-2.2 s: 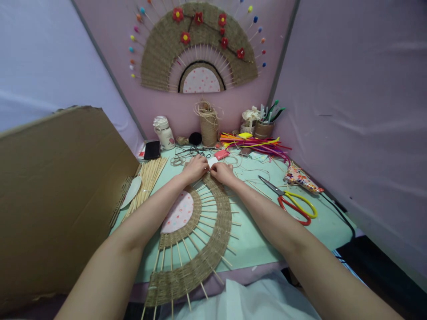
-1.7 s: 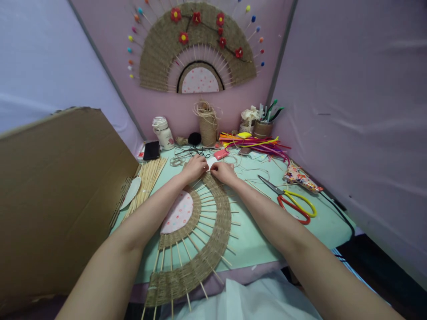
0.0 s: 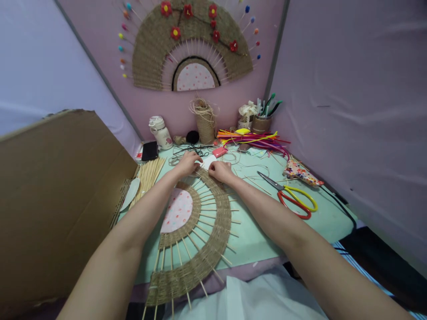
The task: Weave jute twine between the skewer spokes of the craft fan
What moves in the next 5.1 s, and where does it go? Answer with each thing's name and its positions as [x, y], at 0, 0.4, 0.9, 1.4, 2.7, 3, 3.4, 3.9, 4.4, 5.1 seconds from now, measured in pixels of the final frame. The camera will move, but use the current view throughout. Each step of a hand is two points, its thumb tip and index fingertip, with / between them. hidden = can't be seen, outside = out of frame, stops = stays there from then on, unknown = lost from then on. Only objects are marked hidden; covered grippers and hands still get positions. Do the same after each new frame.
floral-patterned hot glue gun: [298, 172] [298, 172] [298, 172] [298, 172] [298, 172] [298, 172] [298, 172] [297, 167] [300, 167] [255, 184]
left hand: [198, 164]/[202, 163] [203, 167]/[206, 168] [206, 167]/[207, 169] [208, 168]/[209, 170] [207, 169]/[209, 171] [207, 170]/[209, 171] [207, 169]/[209, 171] [208, 170]/[209, 172] [206, 169]/[209, 166] [246, 191]/[245, 181]
right hand: [211, 170]/[210, 172] [210, 170]/[209, 171] [222, 161]/[218, 160] [213, 169]/[212, 168] [211, 170]/[211, 169] [211, 169]/[211, 168] [215, 168]/[212, 164] [300, 170]/[298, 166] [304, 172]/[304, 165] [261, 187]/[258, 197]

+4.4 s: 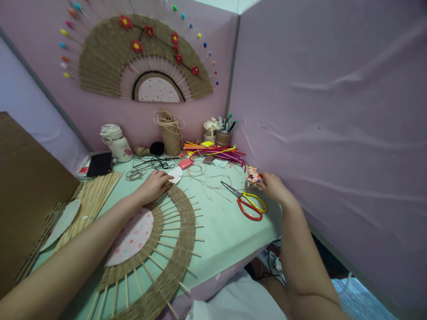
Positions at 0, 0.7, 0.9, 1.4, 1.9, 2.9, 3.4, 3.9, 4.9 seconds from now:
floral-patterned hot glue gun: [254, 177] [214, 196] [207, 184] [195, 171] [193, 173] [184, 176] stops
left hand: [171, 184]/[175, 180] [206, 205]/[206, 194] [200, 188]/[197, 188] [186, 177]/[191, 168] [173, 183]/[176, 182] [168, 186]/[171, 188] stops
right hand: [256, 181]/[256, 175] [219, 198]/[218, 208] [205, 197]/[205, 194] [190, 185]/[191, 182] [192, 182]/[195, 182] [180, 184]/[190, 185] [176, 183]/[190, 185] [176, 184]/[191, 185] [179, 185]/[192, 186]

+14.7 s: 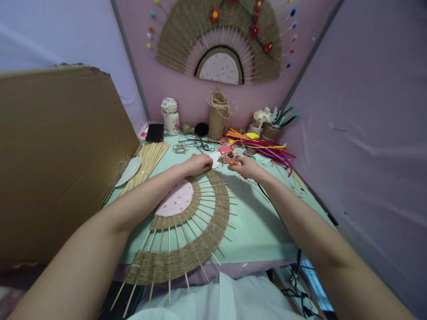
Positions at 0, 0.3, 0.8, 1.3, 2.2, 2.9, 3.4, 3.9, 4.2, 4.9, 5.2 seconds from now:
floral-patterned hot glue gun: [231, 160] [246, 144] [235, 141] [221, 156] [219, 157] [204, 167] stops
left hand: [209, 167]/[211, 169] [209, 162]/[212, 158] [213, 173]/[216, 169] [207, 167]/[207, 169] [217, 172]/[217, 182] [205, 157]/[202, 167] stops
right hand: [229, 167]/[231, 168] [237, 155]/[240, 154] [230, 151]/[230, 145] [226, 165]/[226, 149] [228, 163]/[225, 151] [214, 168]/[211, 163] [214, 168]/[211, 162] [215, 168]/[212, 161] [214, 169]/[211, 163] [214, 171]/[210, 159] [212, 172]/[210, 157]

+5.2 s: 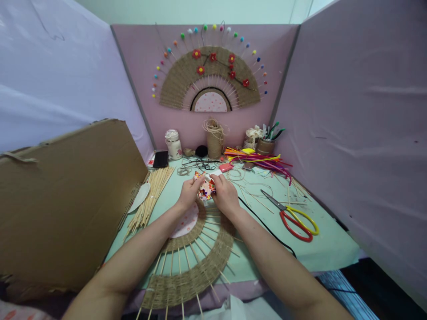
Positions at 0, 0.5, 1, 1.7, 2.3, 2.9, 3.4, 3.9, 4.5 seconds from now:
floral-patterned hot glue gun: [206, 188] [206, 187] [206, 187] [205, 187] [206, 187] [207, 186] [231, 168] [236, 173] [230, 180]
left hand: [205, 176]/[204, 186] [205, 176]/[204, 186] [205, 176]/[203, 187] [204, 175]/[205, 186] [204, 175]/[205, 186] [202, 171]/[203, 188] [207, 180]/[210, 180] [216, 181]/[217, 181] [211, 183]/[213, 184]
right hand: [214, 189]/[211, 176] [215, 190]/[211, 176] [214, 190]/[210, 176] [213, 190]/[208, 179] [213, 191]/[209, 179] [215, 190]/[211, 178] [226, 175]/[227, 175] [230, 178]/[232, 180] [225, 184]/[230, 189]

